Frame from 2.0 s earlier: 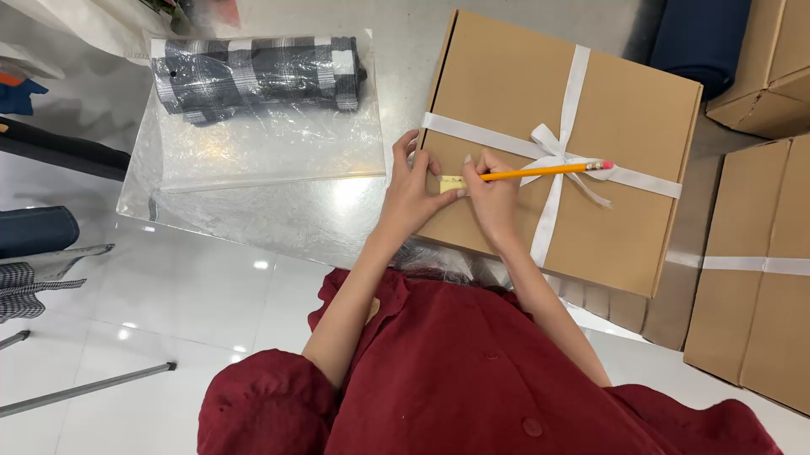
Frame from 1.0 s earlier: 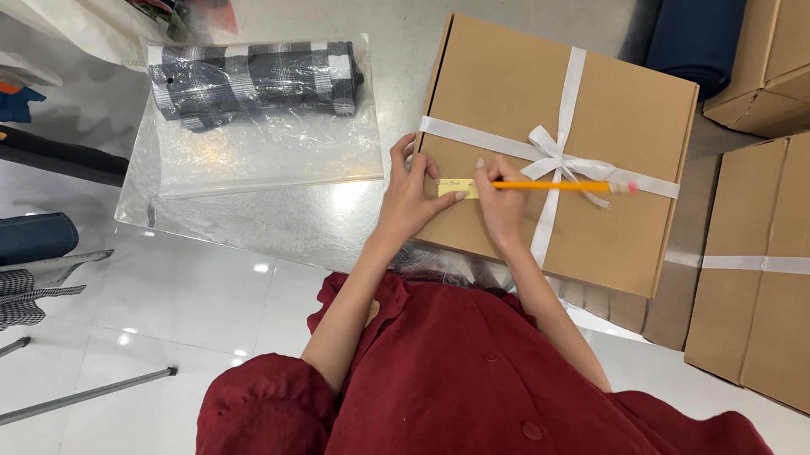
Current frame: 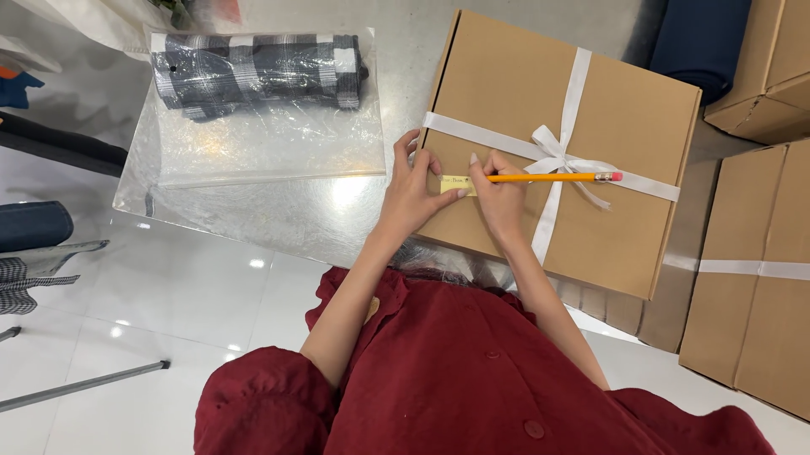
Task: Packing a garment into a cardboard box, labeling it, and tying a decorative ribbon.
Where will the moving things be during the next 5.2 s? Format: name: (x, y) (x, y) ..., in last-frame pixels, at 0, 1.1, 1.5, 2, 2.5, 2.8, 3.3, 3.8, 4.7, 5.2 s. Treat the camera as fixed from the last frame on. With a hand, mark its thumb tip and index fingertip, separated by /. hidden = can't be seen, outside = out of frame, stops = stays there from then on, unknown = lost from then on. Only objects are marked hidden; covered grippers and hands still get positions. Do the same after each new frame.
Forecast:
orange pencil with pink eraser: (548, 178) (567, 179) (553, 181) (558, 174) (559, 177) (558, 180) (567, 180) (569, 178) (577, 196) (529, 181)
right hand: (476, 161)/(486, 184) (485, 166)/(495, 185) (483, 165)/(495, 187) (488, 164)/(496, 185) (491, 167)/(499, 185) (492, 167)/(500, 186) (496, 165)/(503, 186) (501, 170)/(509, 187) (487, 152)/(506, 159) (451, 167)/(463, 188)

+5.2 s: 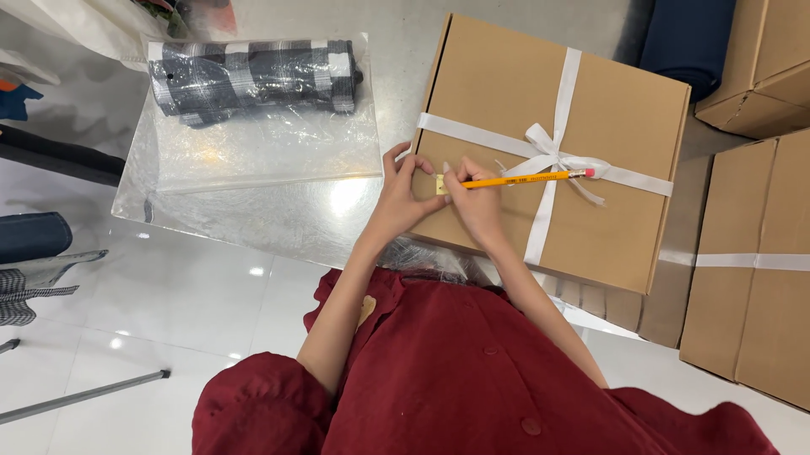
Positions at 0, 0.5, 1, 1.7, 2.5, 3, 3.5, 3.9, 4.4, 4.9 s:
right hand: (446, 167)/(459, 188) (446, 168)/(457, 188) (448, 169)/(458, 189) (457, 166)/(470, 188) (450, 168)/(462, 189) (460, 168)/(473, 189) (450, 165)/(464, 190) (451, 167)/(465, 189) (459, 173)/(470, 191) (462, 175)/(473, 193)

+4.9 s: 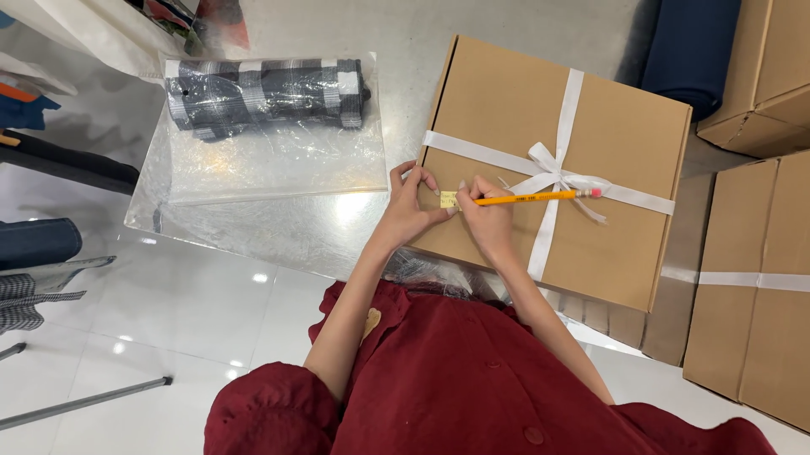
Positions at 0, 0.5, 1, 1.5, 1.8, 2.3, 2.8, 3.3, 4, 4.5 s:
orange pencil with pink eraser: (533, 197) (531, 200) (532, 197) (534, 195) (559, 212) (539, 200) (547, 199) (544, 201) (561, 205) (551, 200)
right hand: (464, 190)/(475, 208) (467, 186)/(478, 207) (469, 187)/(479, 206) (469, 191)/(481, 206) (484, 189)/(498, 206) (473, 186)/(483, 206) (476, 185)/(486, 206) (478, 185)/(487, 207) (490, 188)/(499, 207) (482, 187)/(492, 208)

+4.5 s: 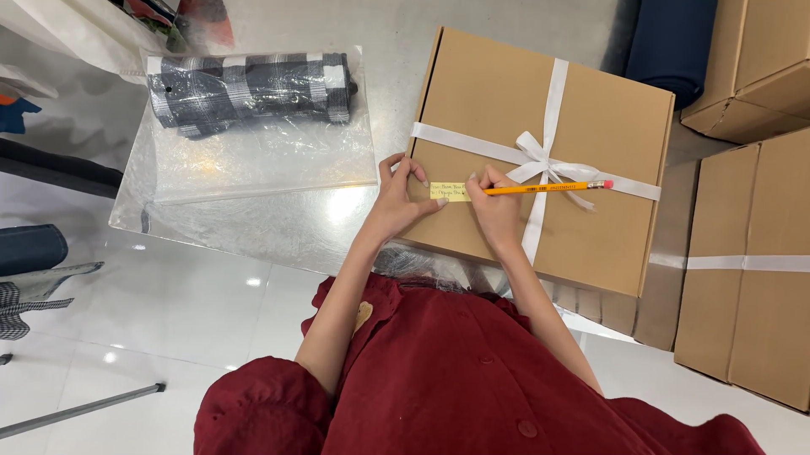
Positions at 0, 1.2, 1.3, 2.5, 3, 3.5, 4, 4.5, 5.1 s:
orange pencil with pink eraser: (542, 188) (546, 188) (550, 186) (551, 189) (556, 192) (572, 204) (506, 218) (405, 162) hidden
yellow handwritten label: (452, 191) (453, 192) (454, 191) (455, 191) (456, 192) (459, 191) (464, 194) (461, 192) (494, 86)
left hand: (445, 205)/(421, 180) (445, 205)/(422, 180) (446, 205)/(421, 179) (446, 204)/(421, 179) (445, 205)/(421, 180) (445, 206)/(419, 174) (458, 178)/(455, 168) (403, 142)/(408, 153) (362, 45)/(377, 61)
right hand: (473, 178)/(483, 198) (480, 178)/(489, 194) (482, 179)/(491, 194) (486, 182)/(494, 198) (490, 179)/(497, 196) (503, 174)/(511, 191) (495, 143)/(489, 137) (463, 195)/(468, 173) (497, 96)/(502, 83)

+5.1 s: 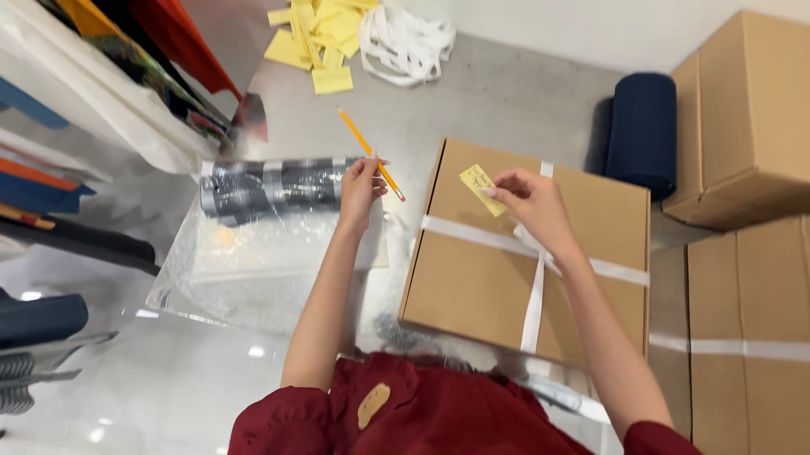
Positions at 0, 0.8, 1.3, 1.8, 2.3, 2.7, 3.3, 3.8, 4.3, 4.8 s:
orange pencil with pink eraser: (371, 154) (327, 83) (351, 139) (351, 139) (351, 139) (351, 139) (351, 139) (351, 139) (351, 139) (350, 123)
yellow handwritten label: (483, 190) (508, 132) (499, 132) (495, 126) (485, 127) (484, 128) (485, 133) (477, 136) (488, 142) (492, 158)
loose yellow paper note: (332, 81) (332, 81) (331, 62) (349, 40) hidden hidden hidden hidden hidden hidden
left hand: (375, 154)/(387, 165) (332, 90)/(333, 100) (342, 81)/(333, 69) (341, 38)/(342, 30) (334, 81)/(329, 71) (335, 51)/(336, 54) (315, 49)/(284, 25) (324, 41)/(323, 44) (355, 95)/(356, 95) (373, 134)/(376, 134)
right hand: (487, 197)/(491, 186) (518, 138)/(514, 127) (510, 137)/(505, 127) (507, 131)/(502, 121) (495, 130)/(491, 121) (494, 132)/(489, 123) (493, 135)/(488, 129) (486, 139)/(481, 132) (498, 149)/(494, 138) (502, 163)/(498, 152)

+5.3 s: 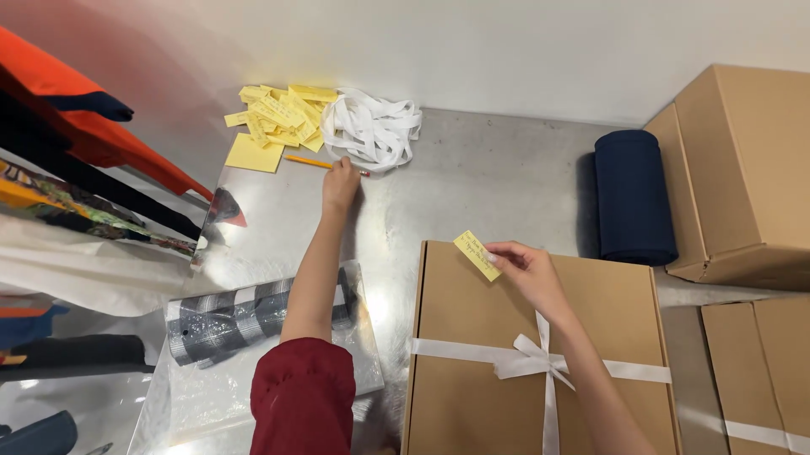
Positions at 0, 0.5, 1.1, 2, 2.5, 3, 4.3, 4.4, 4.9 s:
yellow handwritten label: (478, 255) (496, 273) (618, 344) (613, 335) (608, 339) (620, 354) (678, 384) (742, 397) outside
cardboard box with white ribbon bow: (540, 358) (540, 358) (540, 358) (540, 358) (540, 358) (540, 358) (560, 354) (596, 349) (781, 425)
left hand: (347, 169)/(347, 170) (344, 200)/(349, 199) (428, 279)/(434, 274) (578, 367)/(567, 354) (571, 351)/(565, 344) (564, 345)/(564, 340) (446, 375)/(430, 338) (461, 364)/(445, 319) (527, 374)/(510, 298)
right hand: (488, 259)/(483, 246) (508, 278)/(504, 263) (631, 352)/(631, 335) (622, 336)/(620, 321) (612, 339)/(611, 324) (627, 360)/(627, 344) (709, 416)/(669, 397) (802, 444)/(733, 408) outside

